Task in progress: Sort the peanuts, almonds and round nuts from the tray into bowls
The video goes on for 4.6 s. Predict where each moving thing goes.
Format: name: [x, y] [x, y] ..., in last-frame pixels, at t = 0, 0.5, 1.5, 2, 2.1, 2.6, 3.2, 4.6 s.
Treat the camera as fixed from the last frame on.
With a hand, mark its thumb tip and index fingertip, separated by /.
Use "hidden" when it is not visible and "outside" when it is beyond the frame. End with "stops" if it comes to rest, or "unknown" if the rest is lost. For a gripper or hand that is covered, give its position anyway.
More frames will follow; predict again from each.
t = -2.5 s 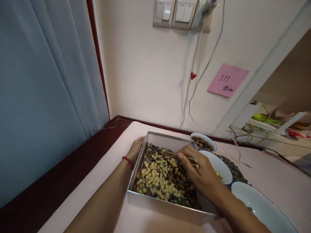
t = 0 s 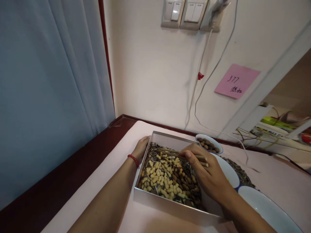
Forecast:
pair of wooden chopsticks: [184, 156] [184, 155] [184, 154] [187, 155] [204, 161] outside [201, 161] outside
left hand: [153, 137]/[154, 138] [153, 138]/[153, 138] [153, 137]/[154, 139] [153, 137]/[154, 138] [153, 137]/[154, 138] [151, 138]/[152, 137] [152, 137]/[154, 138] [129, 115]/[136, 116]

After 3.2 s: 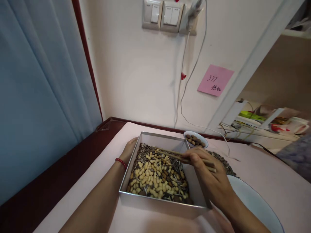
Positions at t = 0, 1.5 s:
pair of wooden chopsticks: [184, 158] [296, 180]
left hand: [141, 139]/[142, 139] [115, 118]/[122, 118]
right hand: [192, 156]/[183, 157] outside/[305, 183]

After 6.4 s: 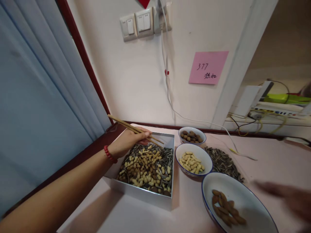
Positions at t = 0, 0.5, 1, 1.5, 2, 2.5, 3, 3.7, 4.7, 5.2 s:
pair of wooden chopsticks: [136, 130] [134, 138] [136, 140] [141, 141] [143, 140] [139, 141] [140, 141] [161, 124] [144, 142] [143, 142]
left hand: [151, 134]/[152, 134] [151, 145]/[152, 145] [151, 147]/[152, 147] [155, 149]/[154, 151] [155, 149]/[154, 151] [152, 148]/[151, 149] [154, 150]/[153, 150] [180, 129]/[177, 129] [158, 153]/[155, 155] [157, 149]/[154, 152]

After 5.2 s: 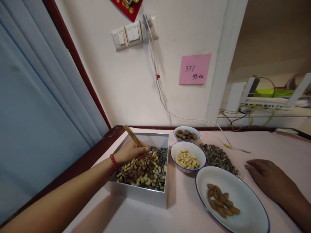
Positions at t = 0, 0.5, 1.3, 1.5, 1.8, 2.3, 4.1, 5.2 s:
pair of wooden chopsticks: [138, 142] [133, 141] [128, 134] [133, 130] [143, 142] [139, 139] [135, 134] [137, 139]
left hand: [151, 149]/[149, 152] [148, 147]/[145, 149] [143, 136]/[142, 138] [146, 133]/[144, 135] [155, 151]/[151, 153] [152, 150]/[151, 152] [149, 140]/[147, 141] [151, 152]/[152, 153]

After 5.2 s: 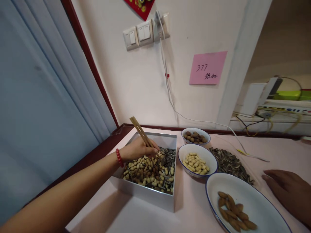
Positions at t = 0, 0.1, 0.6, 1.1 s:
pair of wooden chopsticks: [145, 138] [146, 140] [149, 143] [151, 145]

